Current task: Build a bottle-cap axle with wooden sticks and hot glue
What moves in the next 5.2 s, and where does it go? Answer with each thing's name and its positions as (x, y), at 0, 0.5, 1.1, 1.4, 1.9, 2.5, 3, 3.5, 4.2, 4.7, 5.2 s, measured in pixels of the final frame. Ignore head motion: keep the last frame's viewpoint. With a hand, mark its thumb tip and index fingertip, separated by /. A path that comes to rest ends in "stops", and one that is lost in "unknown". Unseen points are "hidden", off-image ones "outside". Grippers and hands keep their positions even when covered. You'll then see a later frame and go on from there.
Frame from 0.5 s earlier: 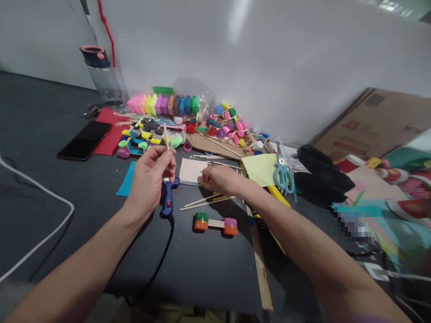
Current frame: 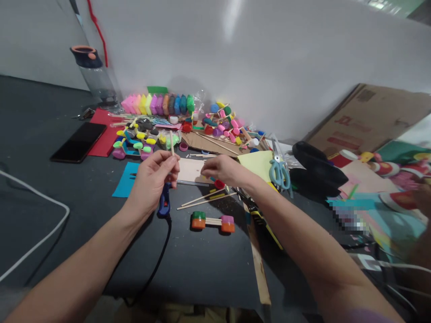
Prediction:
wooden stick: (172, 146) (213, 188) (219, 192) (220, 193) (216, 194) (219, 192) (204, 174) (202, 172) (219, 191) stops
short yellow straw piece: (201, 176) (205, 185) (213, 204) (213, 204) (217, 204) (210, 192) (205, 183) (203, 181) (218, 209) stops
left hand: (182, 156)/(179, 160) (217, 195)/(212, 202) (223, 200)/(215, 211) (222, 201)/(215, 212) (224, 211)/(217, 222) (223, 212)/(219, 224) (209, 186)/(208, 192) (210, 184)/(207, 191) (224, 207)/(223, 219) (219, 216)/(220, 224) (219, 212)/(220, 224)
right hand: (199, 174)/(201, 175) (209, 196)/(213, 197) (211, 198)/(216, 201) (213, 198)/(217, 203) (219, 194)/(215, 197) (214, 200)/(217, 207) (226, 187)/(226, 191) (220, 193)/(219, 198) (215, 198)/(220, 205) stops

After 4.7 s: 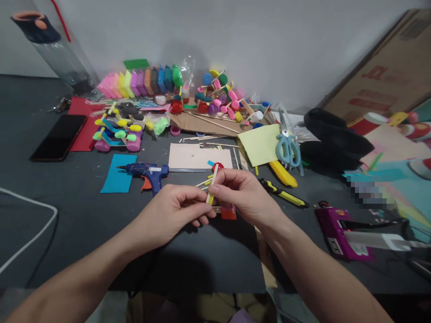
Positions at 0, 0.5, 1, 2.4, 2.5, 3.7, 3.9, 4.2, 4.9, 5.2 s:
wooden stick: (213, 179) (215, 179) (212, 179) (212, 183) (213, 184) (221, 194) stops
short yellow straw piece: (211, 199) (211, 198) (209, 182) (211, 197) (212, 198) (214, 212) stops
black and yellow pliers: (273, 188) (273, 188) (273, 188) (287, 196) (292, 202) (256, 223) stops
left hand: (213, 206)/(216, 215) (214, 202)/(216, 215) (213, 196)/(211, 214) (212, 204)/(214, 220) (214, 205)/(215, 221) (221, 217)/(216, 236) stops
right hand: (205, 188)/(215, 193) (206, 186)/(216, 193) (205, 183)/(212, 192) (284, 209)/(276, 187) (288, 215)/(273, 190) (254, 236)/(229, 212) (253, 235)/(229, 210) (255, 236)/(230, 212) (256, 234)/(233, 214) (253, 233)/(237, 221)

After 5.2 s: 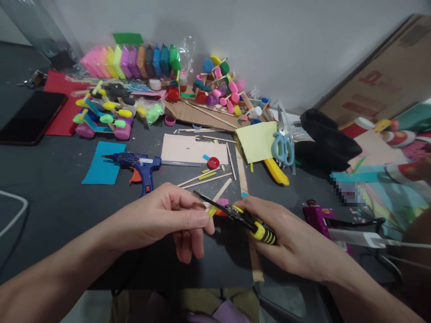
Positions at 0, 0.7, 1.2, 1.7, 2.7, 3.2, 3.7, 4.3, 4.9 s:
wooden stick: (220, 193) (220, 192) (220, 188) (217, 173) (214, 176) (216, 182) stops
short yellow straw piece: (212, 212) (210, 211) (200, 186) (196, 179) (188, 168) stops
black and yellow pliers: (249, 223) (249, 221) (253, 209) (243, 201) (236, 210) (237, 215) stops
left hand: (216, 217)/(212, 236) (215, 210)/(214, 230) (198, 188)/(197, 197) (190, 176)/(193, 173) (197, 191)/(195, 213) (192, 193)/(199, 210) (195, 195)/(190, 226) (210, 198)/(207, 215) (202, 200)/(202, 225)
right hand: (247, 230)/(231, 218) (250, 231)/(228, 210) (256, 220)/(239, 207) (243, 210)/(229, 198) (240, 220)/(224, 205) (242, 229)/(225, 205) (239, 230)/(224, 211) (238, 232)/(225, 217) (237, 232)/(226, 214)

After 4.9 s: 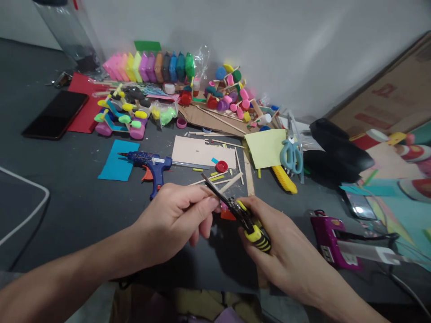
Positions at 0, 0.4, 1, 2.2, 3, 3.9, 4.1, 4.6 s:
wooden stick: (229, 184) (231, 185) (230, 185) (229, 185) (240, 201) hidden hidden hidden
black and yellow pliers: (245, 222) (248, 223) (246, 222) (246, 224) (275, 203) (283, 206) stops
left hand: (214, 201)/(215, 224) (218, 204)/(217, 218) (214, 198)/(213, 219) (219, 195)/(218, 213) (218, 203)/(224, 210) (212, 198)/(204, 209) (209, 195)/(204, 204) (206, 189)/(202, 199)
right hand: (246, 235)/(235, 217) (248, 232)/(237, 217) (247, 235)/(237, 222) (244, 233)/(238, 222) (267, 210)/(278, 195) (225, 199)/(221, 209) (223, 196)/(218, 205) (225, 194)/(215, 199)

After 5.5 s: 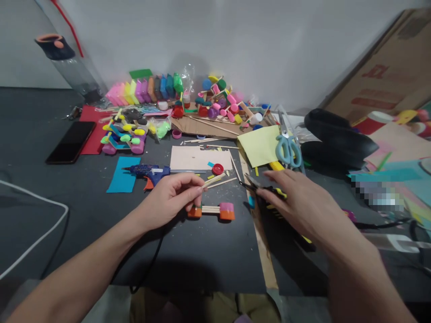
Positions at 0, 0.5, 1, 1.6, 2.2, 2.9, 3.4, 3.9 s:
wooden stick: (213, 181) (207, 174) (209, 177) (211, 177) stops
black and yellow pliers: (271, 196) (274, 204) (256, 215) (242, 214) stops
left hand: (204, 188)/(205, 193) (205, 186)/(206, 194) (206, 188)/(204, 197) (204, 193)/(202, 197) (201, 195)/(201, 199) (198, 197)/(198, 213) (200, 195)/(198, 216) (200, 197)/(197, 220)
right hand: (259, 191)/(262, 181) (284, 218)/(275, 197) (257, 227)/(238, 205) (244, 222)/(226, 209) (242, 225)/(226, 210) (244, 223)/(229, 208) (242, 220)/(232, 211) (241, 223)/(232, 213)

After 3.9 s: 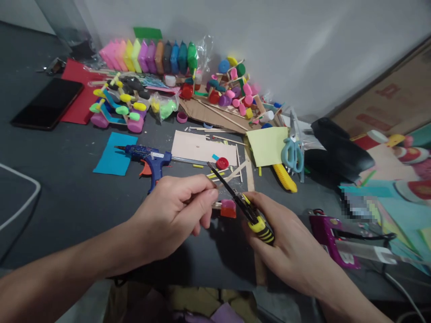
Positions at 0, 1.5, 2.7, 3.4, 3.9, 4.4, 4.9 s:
wooden stick: (232, 174) (237, 182) (212, 181) (213, 170) (219, 174) (218, 177) (218, 178)
black and yellow pliers: (251, 214) (282, 211) (280, 202) stops
left hand: (213, 194)/(207, 219) (216, 193)/(220, 207) (209, 186)/(202, 197) (218, 173)/(218, 181) (223, 179)/(224, 181) (223, 176)/(218, 182) (227, 175)/(217, 179)
right hand: (249, 224)/(241, 213) (263, 214)/(266, 196) (224, 192)/(216, 198) (228, 169)/(218, 166) (230, 175)/(222, 176) (222, 177)/(218, 183) (221, 184)/(214, 185)

